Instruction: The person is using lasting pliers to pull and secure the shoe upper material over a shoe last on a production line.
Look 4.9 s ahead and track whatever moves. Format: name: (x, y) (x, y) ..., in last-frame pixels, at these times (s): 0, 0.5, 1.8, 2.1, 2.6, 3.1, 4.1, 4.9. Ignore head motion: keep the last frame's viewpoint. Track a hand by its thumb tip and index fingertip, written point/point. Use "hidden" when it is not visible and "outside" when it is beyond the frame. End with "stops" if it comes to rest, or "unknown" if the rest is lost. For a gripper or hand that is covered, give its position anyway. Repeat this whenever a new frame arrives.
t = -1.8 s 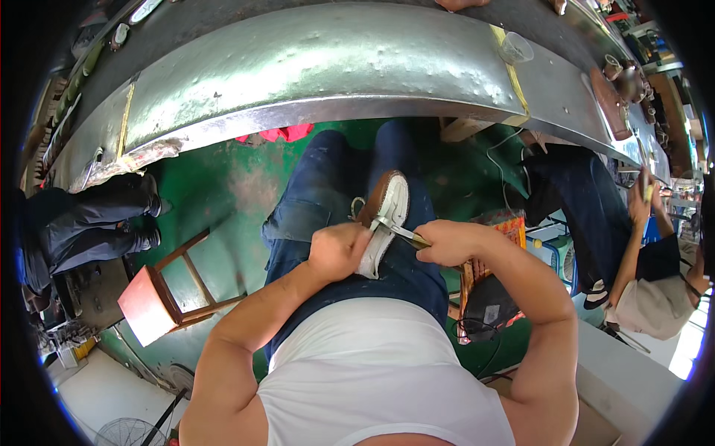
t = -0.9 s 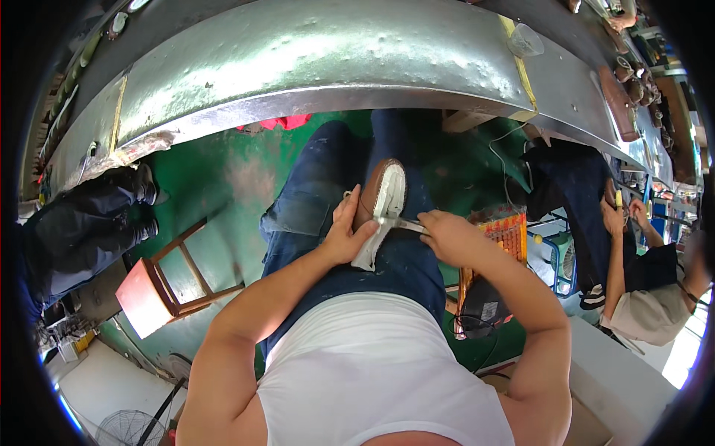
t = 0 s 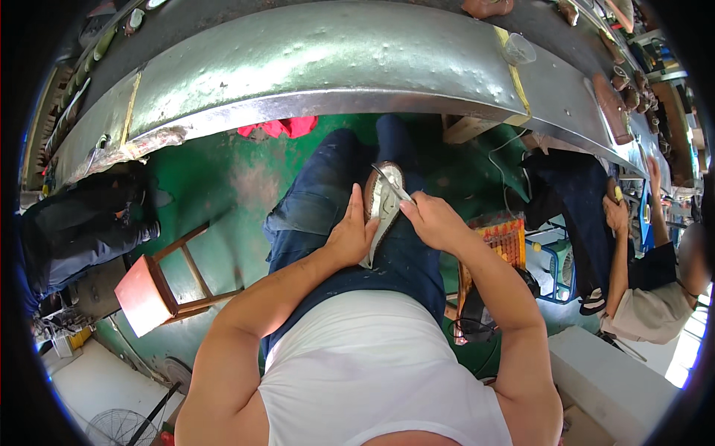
metal lasting pliers: (398, 191) (398, 207) (556, 82) (556, 87) (558, 86) (558, 79) (394, 209) (357, 160)
brown leather shoe on a last: (381, 210) (378, 212) outside stops
brown leather shoe on a last: hidden hidden outside outside outside (273, 22) (345, 215) (358, 222)
brown leather shoe on a last: hidden hidden outside outside outside outside (194, 70) (194, 70)
left hand: (375, 219)/(353, 186) (370, 239)/(355, 194) outside outside outside (213, 45)/(203, 61) (349, 186)/(338, 151) (363, 200)/(365, 166)
right hand: (402, 203)/(413, 208) (402, 222)/(414, 221) (556, 95)/(570, 95) (556, 101)/(571, 98) (557, 99)/(572, 98) (558, 92)/(571, 94) (395, 243)/(401, 229) (379, 188)/(374, 164)

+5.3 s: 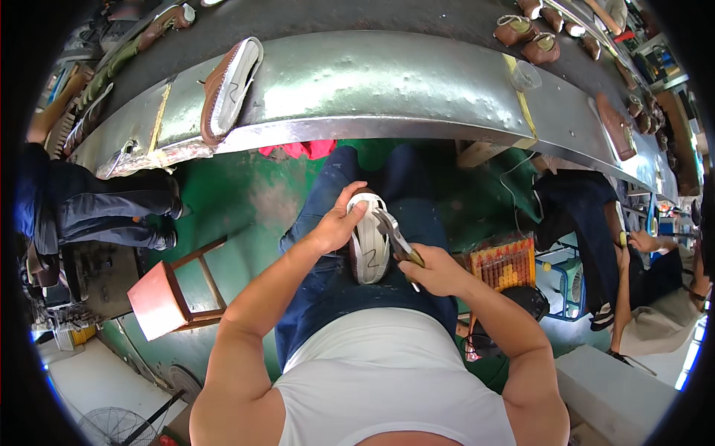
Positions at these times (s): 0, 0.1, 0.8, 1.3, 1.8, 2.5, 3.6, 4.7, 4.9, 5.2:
metal lasting pliers: (399, 240) (400, 239) (398, 227) (402, 230) (431, 194) (404, 197) (417, 208) (405, 252) (400, 253) (406, 242)
brown leather shoe on a last: (369, 237) (371, 238) (372, 240) (375, 239) (389, 240) (395, 263) (383, 234) (389, 237) (387, 230) (388, 227)
left hand: (366, 203)/(365, 184) (367, 204)/(368, 185) (368, 208)/(373, 188) (374, 207)/(378, 190) (387, 241)/(375, 204) (389, 212)/(384, 223) (373, 219)/(371, 219) (372, 237)/(382, 226) (358, 223)/(365, 219) (365, 226)/(365, 216)
right hand: (402, 263)/(404, 263) (397, 260)/(399, 262) (397, 251)/(402, 256) (410, 255)/(419, 253) (421, 209)/(426, 214) (402, 239)/(400, 218) (391, 236)/(402, 225) (426, 267)/(428, 260) (414, 267)/(415, 257) (425, 260)/(421, 231)

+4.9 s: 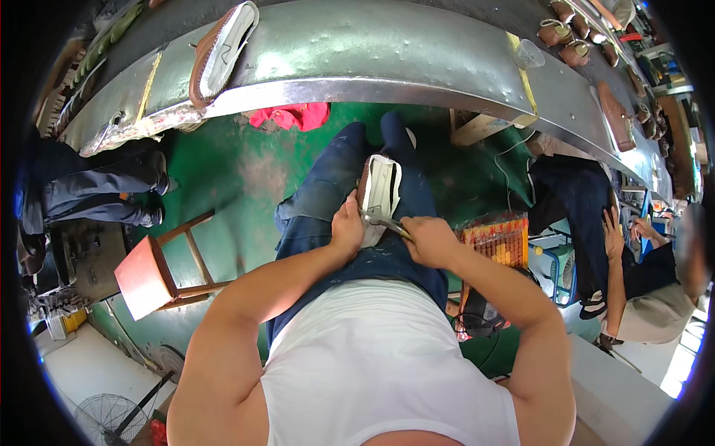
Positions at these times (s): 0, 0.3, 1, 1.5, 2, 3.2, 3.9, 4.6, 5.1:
metal lasting pliers: (391, 224) (398, 214) (399, 190) (395, 210) (441, 195) (398, 218) (428, 223) (399, 220) (469, 56)
brown leather shoe on a last: (378, 201) (379, 198) (385, 199) (382, 203) (379, 169) (384, 211) (387, 201) (382, 206) (363, 29)
left hand: (349, 192)/(356, 189) (355, 196)/(356, 186) (377, 217)/(385, 192) (374, 225)/(357, 189) (384, 171)/(382, 103) (362, 205)/(369, 197) (382, 209)/(386, 180) (376, 236)/(361, 194) (353, 21)/(352, 12)
right hand: (405, 239)/(407, 229) (417, 233)/(413, 203) (405, 203)/(417, 205) (403, 217)/(412, 223) (433, 215)/(434, 216) (420, 241)/(427, 236) (428, 244)/(424, 248) (401, 233)/(407, 228) (476, 77)/(491, 61)

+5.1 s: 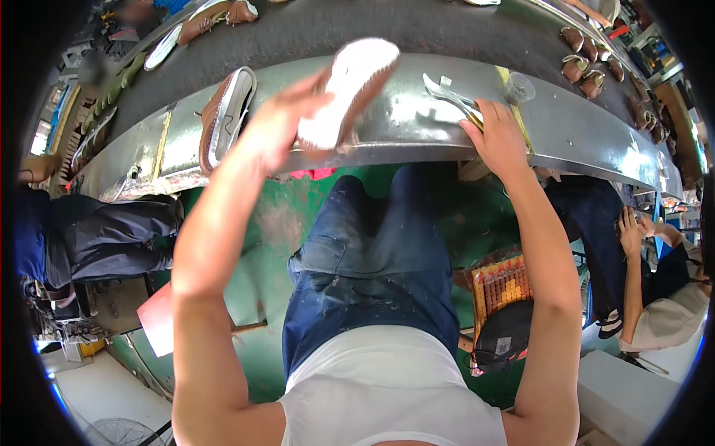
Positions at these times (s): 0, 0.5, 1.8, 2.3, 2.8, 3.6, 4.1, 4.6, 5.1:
metal lasting pliers: (457, 101) (455, 102) (387, 256) (384, 248) (398, 255) (394, 226) (420, 261) (395, 260) (413, 246)
brown leather shoe on a last: (349, 94) (330, 25) (323, 49) stops
brown leather shoe on a last: (226, 118) (226, 118) (361, 259) (359, 256) (361, 254) (368, 253) (386, 252) stops
left hand: (335, 92)/(337, 75) (301, 47)/(308, 28) (356, 229)/(357, 204) (356, 230)/(354, 208) (361, 225)/(363, 208) (359, 261)/(360, 225) (381, 278)/(369, 238) (362, 231)/(367, 230) (379, 249)/(378, 223)
right hand: (465, 122)/(479, 102) (462, 120)/(477, 103) (388, 281)/(388, 283) (387, 265)/(392, 259) (404, 282)/(406, 284) (384, 259)/(398, 246) (429, 280)/(434, 266) (411, 280)/(416, 269) (427, 266)/(433, 256)

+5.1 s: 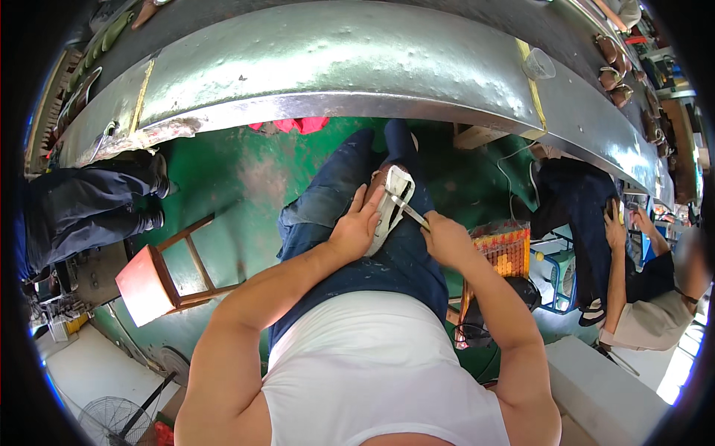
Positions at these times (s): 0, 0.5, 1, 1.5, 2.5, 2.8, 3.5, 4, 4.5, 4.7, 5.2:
metal lasting pliers: (409, 210) (403, 200) (434, 201) (397, 201) (469, 197) (457, 208) (414, 241) (411, 239) (413, 241) (417, 231) (432, 236)
brown leather shoe on a last: (387, 207) (381, 210) (378, 204) (368, 207) (369, 214) (384, 206) (387, 222) (392, 226) (390, 222) (387, 220) (394, 218)
left hand: (374, 210)/(374, 182) (371, 229)/(365, 195) (355, 234)/(361, 184) (328, 227)/(338, 197) (332, 233)/(341, 206) (376, 215)/(378, 172) (364, 226)/(364, 218) (368, 223)/(364, 200) (384, 243)/(373, 195) (382, 234)/(375, 196) (383, 230)/(399, 203)
right hand: (422, 232)/(429, 222) (410, 215)/(421, 217) (435, 229)/(439, 225) (424, 219)/(422, 199) (482, 222)/(478, 222) (457, 228)/(454, 230) (424, 267)/(431, 268) (431, 261)/(443, 253) (431, 258)/(429, 241) (434, 238)/(433, 220) (441, 255)/(448, 254)

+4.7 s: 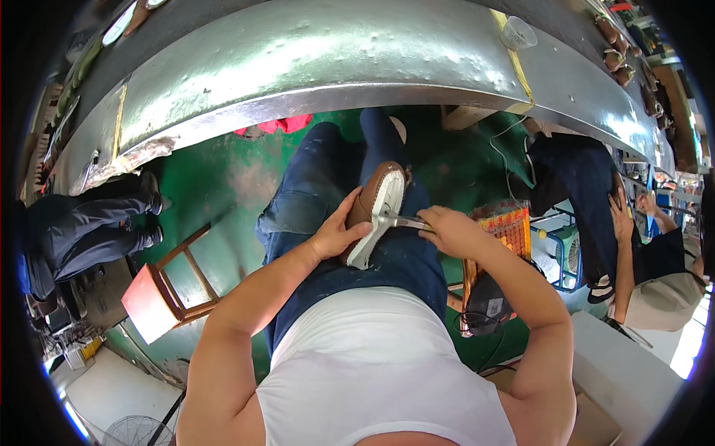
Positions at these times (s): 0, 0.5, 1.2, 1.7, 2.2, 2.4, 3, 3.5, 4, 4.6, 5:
metal lasting pliers: (407, 222) (424, 225) (396, 221) (456, 42) (452, 49) (444, 49) (443, 70) (445, 51) (413, 116) (420, 201) (402, 221)
brown leather shoe on a last: (374, 213) (380, 210) (375, 209) (347, 95) outside outside stops
brown leather shoe on a last: hidden hidden hidden hidden outside outside outside outside (235, 45) (318, 188) (362, 223)
brown leather shoe on a last: hidden hidden hidden outside outside outside outside outside (176, 63) (175, 88) (175, 88)
left hand: (371, 228)/(362, 189) (371, 224)/(384, 194) (366, 235)/(350, 190) (278, 129)/(295, 90) outside outside outside outside/(216, 7) (235, 67)/(216, 29) (310, 152)/(289, 113) (359, 201)/(361, 157)
right hand: (425, 227)/(422, 209) (434, 244)/(442, 242) (405, 229)/(421, 225) (466, 65)/(484, 47) (465, 71)/(484, 52) (460, 71)/(476, 52) (462, 91)/(477, 62) (458, 70)/(477, 51) (424, 141)/(442, 122) (411, 234)/(412, 226) (406, 248)/(411, 244)

